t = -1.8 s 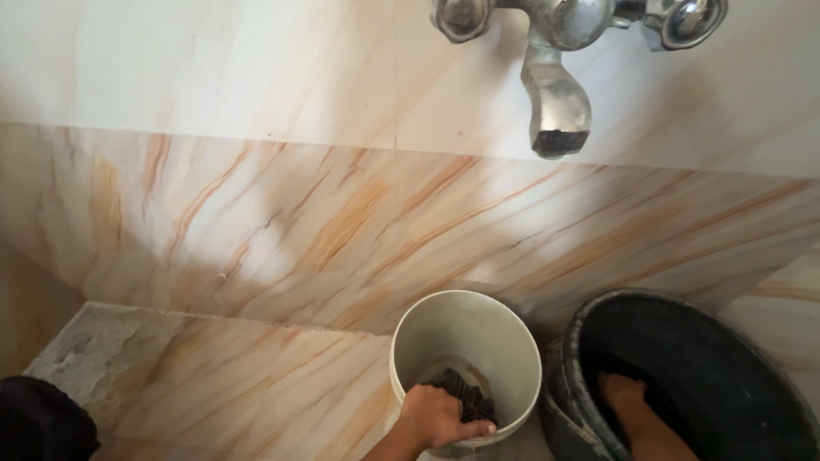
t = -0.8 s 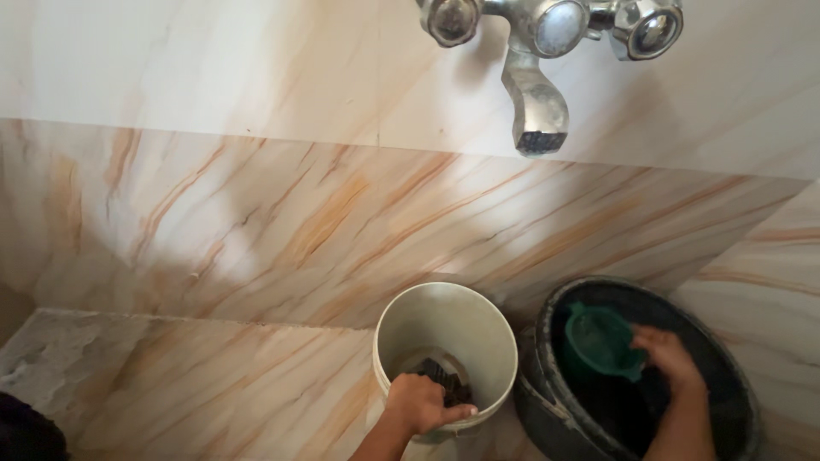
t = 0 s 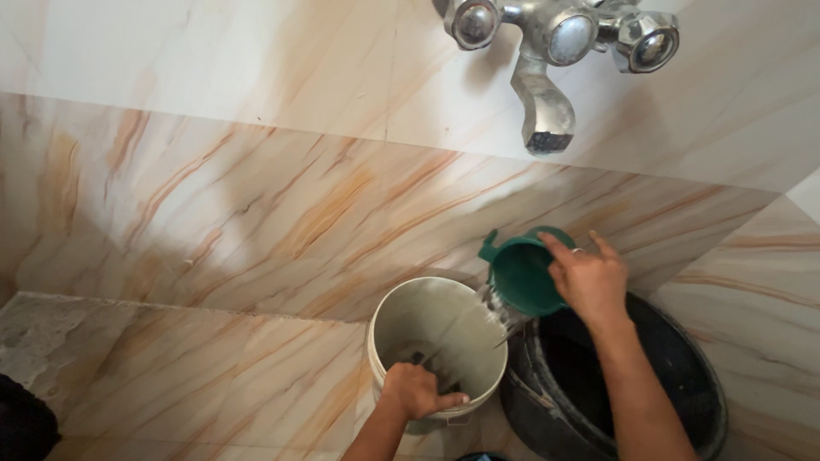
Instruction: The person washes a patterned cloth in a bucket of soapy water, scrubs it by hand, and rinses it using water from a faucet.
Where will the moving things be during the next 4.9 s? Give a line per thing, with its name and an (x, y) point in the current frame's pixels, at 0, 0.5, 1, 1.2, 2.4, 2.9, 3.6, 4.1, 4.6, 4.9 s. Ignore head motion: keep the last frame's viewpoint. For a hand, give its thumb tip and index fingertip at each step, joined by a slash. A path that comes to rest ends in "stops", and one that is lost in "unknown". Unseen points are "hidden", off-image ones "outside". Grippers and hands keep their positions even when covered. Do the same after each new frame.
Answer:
green plastic mug: (529, 273) (508, 239) (603, 279) (598, 324) hidden (564, 373) (546, 297) (550, 261) (593, 376) (599, 399)
right hand: (554, 263)/(543, 235) (532, 252)/(511, 234) (635, 281)/(650, 272) (625, 314)/(637, 308) (543, 381)/(542, 389) (571, 364)/(570, 365) (568, 281)/(579, 269) (556, 281)/(565, 284) (613, 351)/(626, 345) (519, 347)/(523, 335)

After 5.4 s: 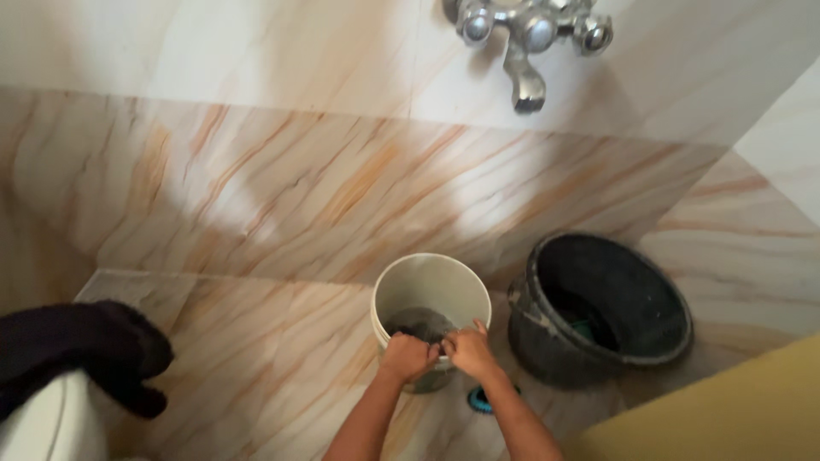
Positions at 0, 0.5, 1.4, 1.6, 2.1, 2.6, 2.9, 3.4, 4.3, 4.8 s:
dark patterned cloth: (420, 330) (420, 330) (420, 330) (420, 330) (388, 370) (387, 373) (390, 369) (372, 320) (393, 375) (397, 363)
white plastic bucket: (430, 318) (389, 340) stops
left hand: (437, 349)/(417, 360) (415, 373)/(402, 387) (335, 325)/(330, 301) stops
right hand: (446, 342)/(449, 345) (423, 358)/(416, 357) (416, 357)/(416, 359) (414, 358)/(415, 358) (385, 351)/(380, 340) (383, 350)/(388, 348) (390, 347)/(390, 342) (386, 279)/(385, 269) (387, 358)/(382, 347) (368, 354)/(371, 347)

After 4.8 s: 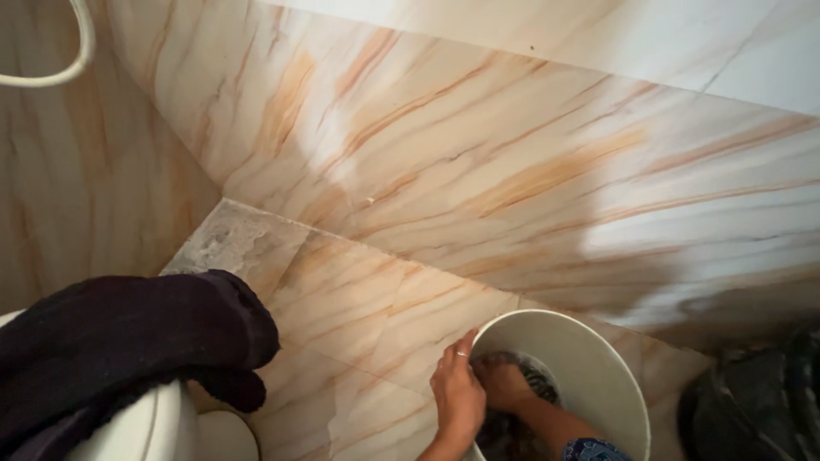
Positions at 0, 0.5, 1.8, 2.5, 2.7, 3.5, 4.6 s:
dark patterned cloth: (512, 407) (518, 409) (576, 429) outside (597, 430) (484, 398) (505, 405)
left hand: (466, 373)/(472, 332) (492, 362)/(481, 333) (604, 403)/(611, 338) (692, 367)/(756, 368) (634, 343)/(682, 347) (512, 429)/(519, 421) (535, 381)/(538, 368)
right hand: (477, 382)/(480, 372) (516, 376)/(509, 358) (659, 366)/(644, 339) (606, 434)/(625, 376) (608, 434)/(625, 378) (599, 434)/(625, 379) (611, 440)/(633, 391)

